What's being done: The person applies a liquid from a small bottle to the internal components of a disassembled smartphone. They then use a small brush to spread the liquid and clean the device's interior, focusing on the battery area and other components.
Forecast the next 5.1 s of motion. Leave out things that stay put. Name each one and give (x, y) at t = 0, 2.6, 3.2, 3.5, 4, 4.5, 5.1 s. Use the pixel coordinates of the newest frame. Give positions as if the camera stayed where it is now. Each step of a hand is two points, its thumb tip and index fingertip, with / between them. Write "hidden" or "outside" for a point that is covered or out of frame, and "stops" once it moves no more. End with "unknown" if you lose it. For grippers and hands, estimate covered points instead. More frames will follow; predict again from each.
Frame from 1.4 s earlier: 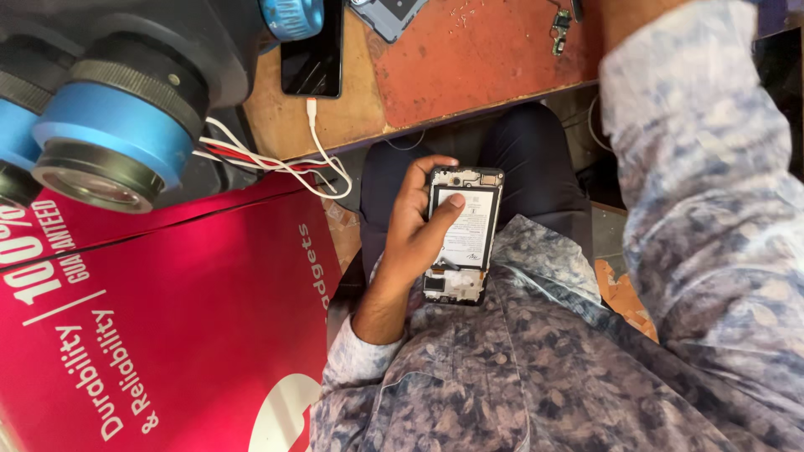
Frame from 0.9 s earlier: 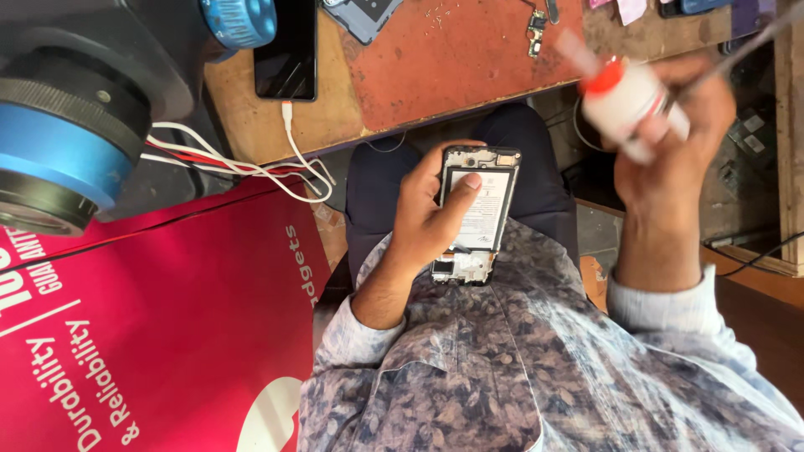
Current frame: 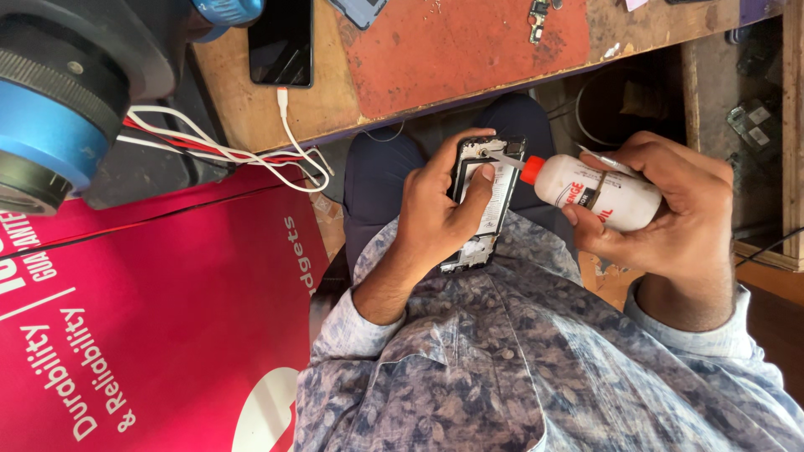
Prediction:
disassembled smartphone with exposed battery: (484, 203) (476, 237) (502, 244) (508, 243) (513, 237) (517, 244) (524, 248)
thin silver metal tool: (612, 163) hidden (669, 209) (670, 202) (670, 249) (666, 208) (613, 256)
left hand: (488, 171)/(489, 133) (472, 193)/(480, 193) (507, 211)/(504, 196) (512, 212)/(506, 197) (519, 208)/(516, 194) (523, 219)/(521, 205) (531, 222)/(530, 206)
right hand: (568, 205)/(600, 162) outside (602, 199)/(637, 187) (609, 199)/(640, 184) (577, 223)/(615, 207) (600, 202)/(635, 184) (577, 276)/(578, 243)

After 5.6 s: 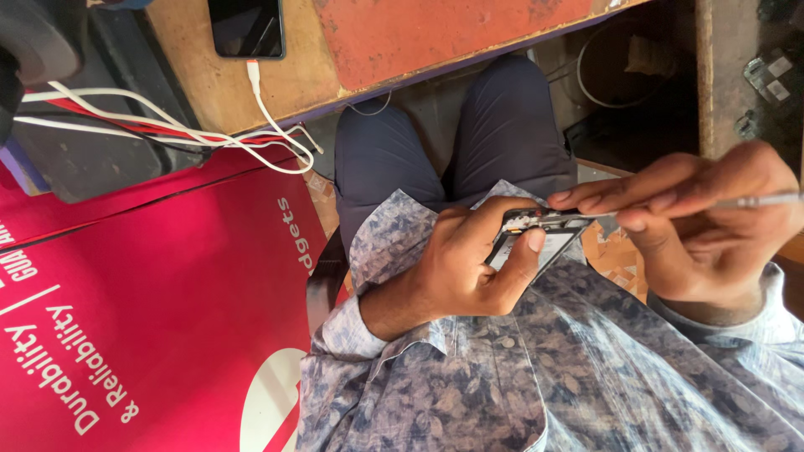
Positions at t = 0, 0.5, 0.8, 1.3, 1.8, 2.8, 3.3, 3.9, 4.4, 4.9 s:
disassembled smartphone with exposed battery: (530, 254) (543, 265) (535, 259) (532, 253) (543, 263) (463, 250) (460, 249) (467, 245) (514, 268) (521, 267)
thin silver metal tool: (678, 208) (689, 221) (683, 259) (619, 261) (678, 208) hidden hidden hidden hidden hidden
black tweezers: hidden hidden hidden hidden hidden hidden hidden (684, 34) (689, 244) (700, 255)
left hand: (541, 236)/(537, 219) (545, 254)/(548, 226) (543, 238)/(545, 214) (541, 232)/(537, 211) (548, 251)/(546, 228) (450, 201)/(457, 197) (448, 206)/(453, 200) (456, 203)/(464, 189) (522, 241)/(523, 222) (527, 246)/(530, 221)
right hand: (637, 201)/(663, 186) (654, 214)/(677, 194) (646, 277)/(634, 267) (605, 250)/(603, 242) (645, 205)/(670, 179) unknown

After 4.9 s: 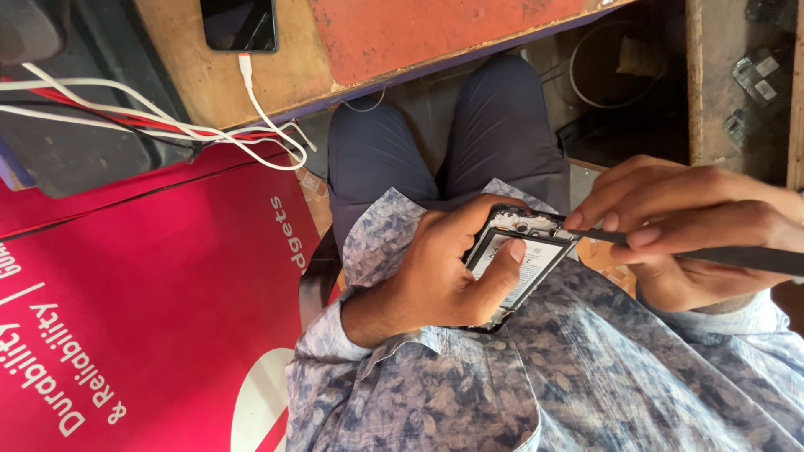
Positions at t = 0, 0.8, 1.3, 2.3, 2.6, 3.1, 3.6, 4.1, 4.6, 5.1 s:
disassembled smartphone with exposed battery: (515, 267) (521, 264) (523, 270) (515, 280) (514, 280) (511, 278) (515, 281) (516, 283) (520, 286) (521, 287)
black tweezers: (691, 250) (677, 215) (671, 172) (684, 268) (682, 270) (636, 300) (677, 208) (671, 206) (684, 290) (671, 233)
left hand: (520, 246)/(522, 222) (531, 260)/(520, 245) (536, 263)/(531, 248) (535, 259)/(552, 241) (533, 259)/(550, 242) (537, 258)/(540, 249) (532, 263)/(538, 256) (531, 269)/(540, 260) (534, 272)/(538, 263) (527, 276)/(537, 258)
right hand: (610, 264)/(641, 243) (602, 240)/(616, 201) (592, 211)/(606, 187) (610, 283)/(618, 252) (596, 275)/(608, 252) (592, 296)/(589, 276) (595, 232)/(604, 228) (594, 228)/(599, 223) (616, 310)/(597, 281) (596, 256)/(596, 242)

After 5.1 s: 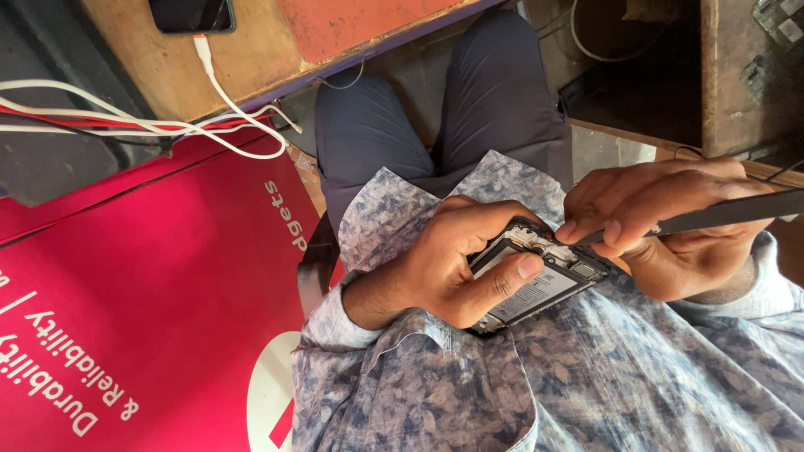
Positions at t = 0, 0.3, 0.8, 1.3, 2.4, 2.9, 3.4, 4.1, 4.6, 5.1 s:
disassembled smartphone with exposed battery: (528, 276) (528, 276) (527, 272) (520, 273) (535, 266) (551, 289) (550, 298) (544, 257) (542, 273) (567, 273)
black tweezers: (697, 218) (698, 213) (704, 225) (705, 186) (785, 212) (788, 202) (749, 210) (786, 158) (767, 165) (766, 158)
left hand: (535, 265)/(546, 244) (535, 266)/(546, 245) (535, 258)/(545, 243) (532, 253)/(547, 240) (555, 216)/(557, 208) (558, 253)/(556, 236) (552, 277)/(569, 255) (565, 198)/(558, 205) (566, 221)/(562, 221) (569, 251)/(570, 230)
right hand: (611, 243)/(612, 229) (607, 236)/(613, 222) (605, 240)/(618, 225) (604, 219)/(617, 209) (680, 223)/(678, 225) (657, 232)/(661, 235) (645, 240)/(649, 227) (669, 196)/(675, 190) (663, 221)/(662, 204) (650, 209)/(653, 203)

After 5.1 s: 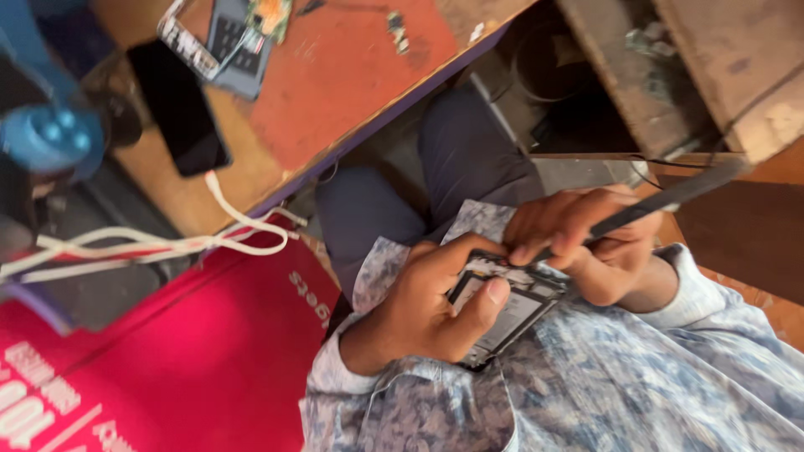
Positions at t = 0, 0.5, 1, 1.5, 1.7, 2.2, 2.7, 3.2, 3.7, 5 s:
disassembled smartphone with exposed battery: (502, 308) (493, 301) (490, 299) (493, 301) (491, 302) (489, 302) (488, 301) (487, 293) (487, 293) (481, 290)
black tweezers: (641, 210) (619, 208) (619, 253) (612, 231) (611, 234) (610, 224) (625, 266) (621, 233) (622, 228) (613, 248)
left hand: (502, 288)/(505, 269) (492, 286)/(505, 261) (493, 282)/(499, 267) (494, 280)/(500, 271) (493, 277)/(497, 269) (489, 279)/(498, 272) (481, 258)/(502, 266) (484, 245)/(504, 256) (485, 245)/(503, 257) (491, 268)/(497, 252)
right hand: (562, 251)/(565, 246) (556, 247)/(558, 237) (568, 275)/(559, 256) (555, 260)/(554, 248) (540, 258)/(550, 247) (541, 257)/(545, 244) (574, 277)/(553, 261) (549, 252)/(560, 239) (557, 247)/(571, 234) (528, 250)/(546, 239)

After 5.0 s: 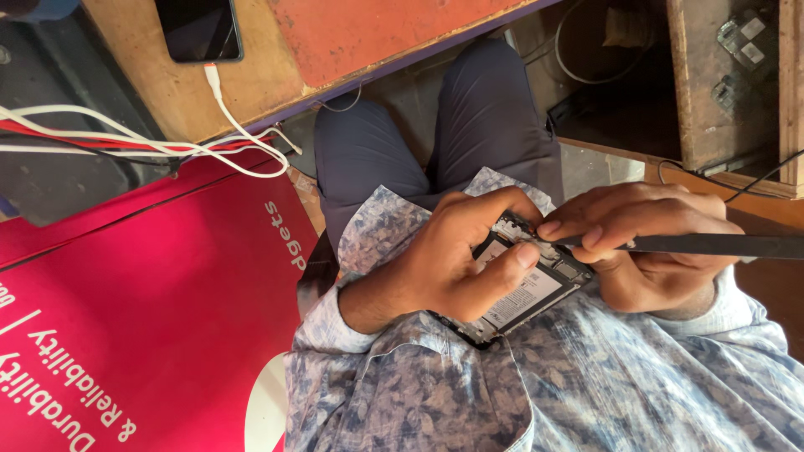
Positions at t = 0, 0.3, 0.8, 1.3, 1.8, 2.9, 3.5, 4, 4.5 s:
disassembled smartphone with exposed battery: (515, 280) (521, 281) (520, 277) (521, 278) (516, 273) (509, 268) (502, 268) (510, 262) (501, 247)
black tweezers: (685, 244) (687, 224) (690, 269) (685, 219) (691, 219) (686, 222) (681, 210) (692, 169) (575, 162)
left hand: (530, 256)/(536, 238) (527, 265)/(533, 241) (532, 260)/(542, 233) (521, 260)/(538, 235) (515, 230)/(540, 214) (513, 241)/(510, 217) (517, 242)/(506, 228) (505, 220)/(498, 204) (506, 190)/(504, 176)
right hand: (576, 239)/(599, 227) (595, 228)/(609, 217) (604, 259)/(612, 247) (594, 226)/(602, 215) (599, 225)/(610, 209) (588, 223)/(591, 210) (574, 220)/(578, 214) (619, 187)/(622, 171) (521, 197)/(530, 175)

